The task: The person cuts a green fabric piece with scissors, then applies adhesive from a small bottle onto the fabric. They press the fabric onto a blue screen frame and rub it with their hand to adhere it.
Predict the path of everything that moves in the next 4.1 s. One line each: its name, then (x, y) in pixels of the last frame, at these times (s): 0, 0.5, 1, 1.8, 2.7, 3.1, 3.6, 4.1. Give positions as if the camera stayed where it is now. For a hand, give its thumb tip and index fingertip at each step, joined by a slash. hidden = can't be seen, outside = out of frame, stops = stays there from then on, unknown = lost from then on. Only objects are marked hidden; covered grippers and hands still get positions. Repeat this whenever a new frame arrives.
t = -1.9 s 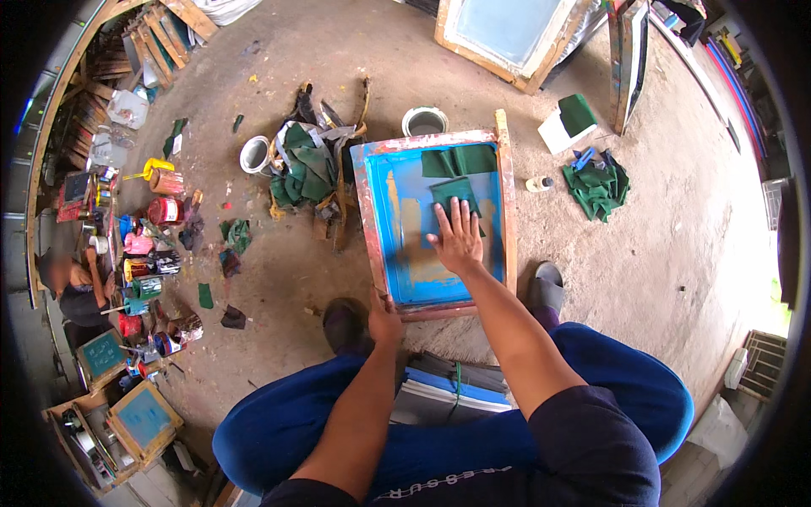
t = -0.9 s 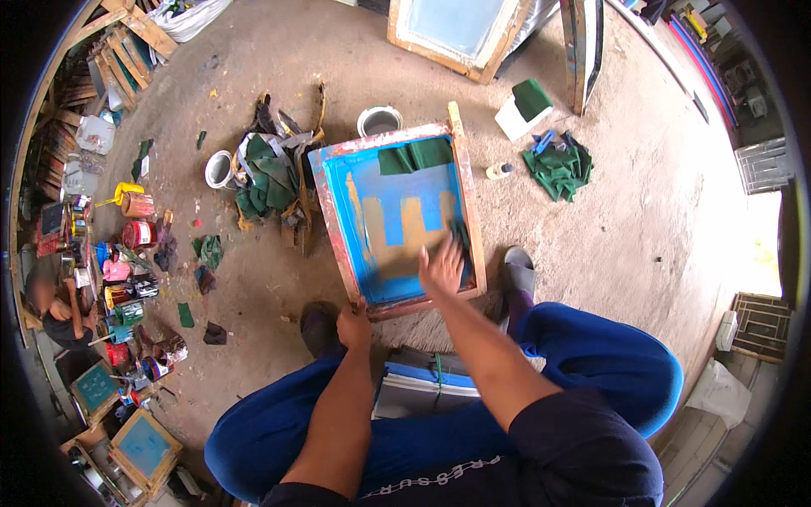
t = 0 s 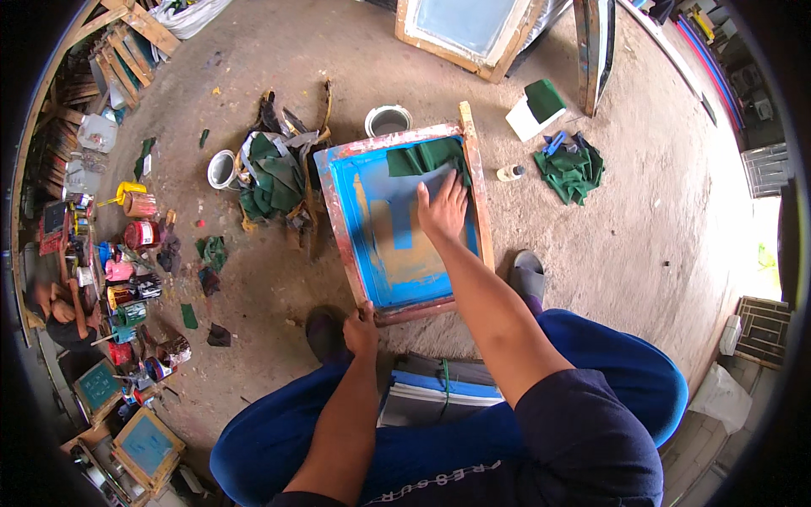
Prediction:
small dark green rubbing cloth: (456, 181) (461, 201) (470, 240) (461, 191) (471, 255) (460, 186) (462, 195) (462, 266)
right hand: (421, 189)/(457, 172) (421, 204)/(457, 192) (433, 255)/(464, 237) (429, 217)/(459, 201) (437, 265)/(467, 249) (428, 211)/(458, 193) (428, 210)/(460, 198) (442, 282)/(450, 271)

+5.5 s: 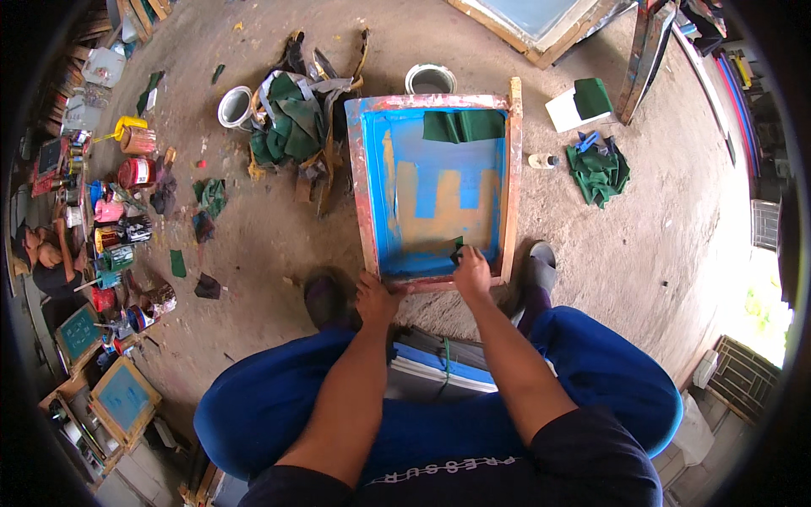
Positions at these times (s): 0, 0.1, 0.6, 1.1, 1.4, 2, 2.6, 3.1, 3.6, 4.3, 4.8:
small dark green rubbing cloth: (459, 250) (434, 253) (427, 246) (435, 245) (444, 250) (468, 250) (458, 253) (467, 253) (481, 249) (401, 255) (400, 257)
right hand: (447, 263)/(447, 252) (425, 264)/(423, 251) (422, 265)/(420, 252) (437, 267)/(429, 253) (451, 267)/(443, 258) (465, 267)/(458, 257) (450, 273)/(445, 260) (463, 270)/(457, 259) (471, 264)/(464, 254) (414, 274)/(408, 263) (410, 276)/(405, 261)

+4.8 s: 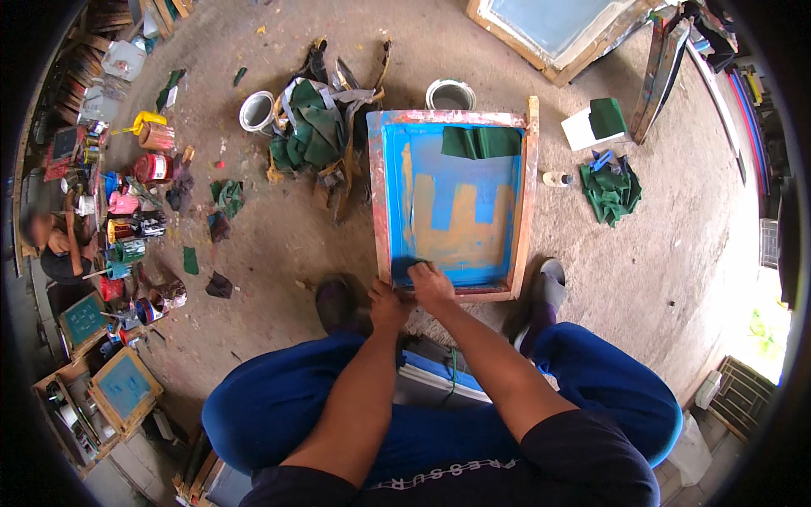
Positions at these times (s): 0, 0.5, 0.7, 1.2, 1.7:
small dark green rubbing cloth: (413, 267) (423, 262) (430, 262) (439, 261) (451, 255)
right hand: (422, 287)/(417, 272) (429, 282)/(424, 273) (439, 275)/(436, 267) (452, 277)/(448, 268) (439, 274)/(442, 263)

